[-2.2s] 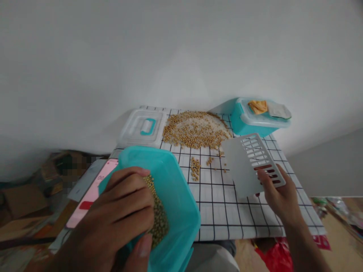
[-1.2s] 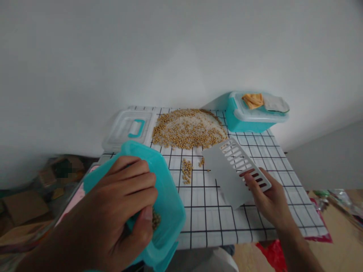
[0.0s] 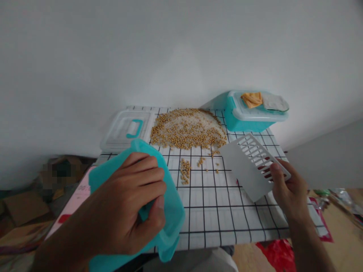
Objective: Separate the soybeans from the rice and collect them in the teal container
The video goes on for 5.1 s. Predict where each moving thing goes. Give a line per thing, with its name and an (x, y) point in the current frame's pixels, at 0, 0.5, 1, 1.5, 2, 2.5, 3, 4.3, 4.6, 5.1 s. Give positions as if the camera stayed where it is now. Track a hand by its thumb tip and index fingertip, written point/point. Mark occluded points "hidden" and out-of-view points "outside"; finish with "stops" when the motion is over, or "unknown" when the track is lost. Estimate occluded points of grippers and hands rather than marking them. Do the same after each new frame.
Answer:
open teal plastic container: (138, 208) (140, 205) (145, 201) (145, 200) (145, 200) (145, 200) (143, 200) (149, 196) (147, 196) (142, 200)
white slotted plastic scraper: (254, 165) (248, 163) (248, 162) (245, 162) (241, 164) (237, 164) (232, 165) (254, 201) (245, 215) (231, 203)
left hand: (166, 196)/(161, 204) (164, 196)/(156, 207) (168, 192)/(160, 205) (168, 194)/(159, 205) (167, 192)/(160, 205) (168, 193)/(160, 205) (171, 192)/(161, 204) (175, 192)/(162, 204) stops
right hand: (273, 165)/(267, 162) (264, 163)/(260, 159) (267, 161)/(262, 160) (262, 162)/(257, 160) (257, 164)/(252, 161) (253, 165)/(249, 161) (248, 165)/(243, 162) (275, 216)/(274, 215) (266, 240)/(280, 232) (230, 222)/(244, 207)

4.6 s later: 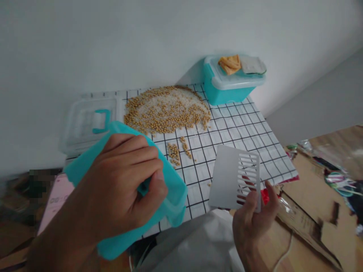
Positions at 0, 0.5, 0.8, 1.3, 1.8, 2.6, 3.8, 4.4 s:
open teal plastic container: (128, 187) (123, 193) (123, 193) (127, 191) (125, 193) (126, 192) (126, 189) (124, 192)
white slotted plastic scraper: (235, 179) (222, 172) (218, 167) (223, 188) (219, 192) (223, 192) hidden (199, 148)
right hand: (254, 193)/(264, 184) (223, 188)/(234, 172) (225, 183)/(230, 168) (229, 207)/(237, 200) (225, 210)/(227, 212) (219, 207)/(218, 201) unknown

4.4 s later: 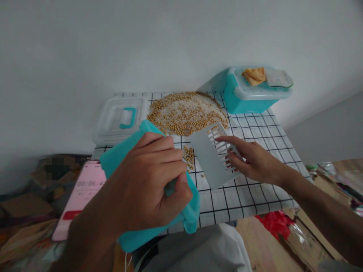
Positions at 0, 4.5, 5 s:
open teal plastic container: (150, 187) (137, 221) (160, 193)
white slotted plastic scraper: (216, 154) (239, 156) (227, 156)
left hand: (182, 174)/(172, 190) (160, 213)/(152, 234) (187, 173)/(177, 190)
right hand: (231, 155)/(217, 140) (255, 157)/(254, 127) (240, 157)/(240, 131)

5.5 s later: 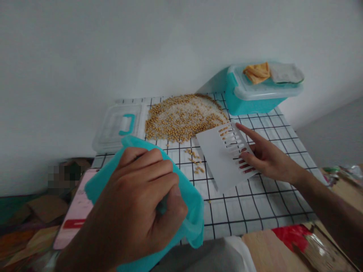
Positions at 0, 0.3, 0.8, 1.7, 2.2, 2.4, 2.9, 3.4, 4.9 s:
open teal plastic container: (146, 204) (146, 201) (146, 204) (143, 223) (145, 217) (144, 216) (150, 207) (151, 208) (148, 204)
white slotted plastic scraper: (226, 156) (239, 169) (243, 187) (241, 190) (236, 170) (232, 166) (225, 160) (215, 160) (224, 148)
left hand: (177, 186)/(164, 206) (175, 188)/(164, 207) (176, 189)/(166, 206) (180, 195)/(167, 215) (182, 186)/(169, 207) stops
right hand: (241, 156)/(239, 126) (256, 172)/(252, 140) (257, 197)/(282, 182) (255, 204)/(285, 191) (246, 186)/(270, 162) (246, 177)/(264, 151) (238, 175)/(252, 142) (233, 169)/(220, 135) (239, 148)/(223, 125)

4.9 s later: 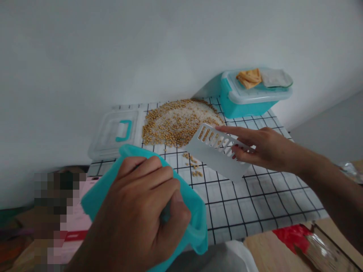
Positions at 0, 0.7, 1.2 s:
open teal plastic container: (146, 212) (148, 210) (160, 200)
white slotted plastic scraper: (221, 151) (210, 148) (205, 154)
left hand: (179, 193)/(170, 213) (179, 191)/(170, 211) (183, 179)/(177, 196)
right hand: (236, 151)/(219, 129) (224, 144)/(206, 126) (220, 150)/(200, 132)

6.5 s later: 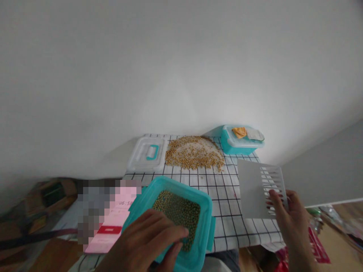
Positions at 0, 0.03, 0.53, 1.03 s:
open teal plastic container: (171, 224) (172, 224) (170, 217) (174, 220)
white slotted plastic scraper: (261, 190) (261, 190) (258, 186) (254, 182)
left hand: (174, 243)/(186, 233) (171, 234)/(182, 225) (150, 192)/(153, 182) (152, 198)/(152, 192)
right hand: (271, 191)/(275, 194) (270, 191)/(274, 194) (266, 186)/(269, 189) (262, 182)/(265, 185)

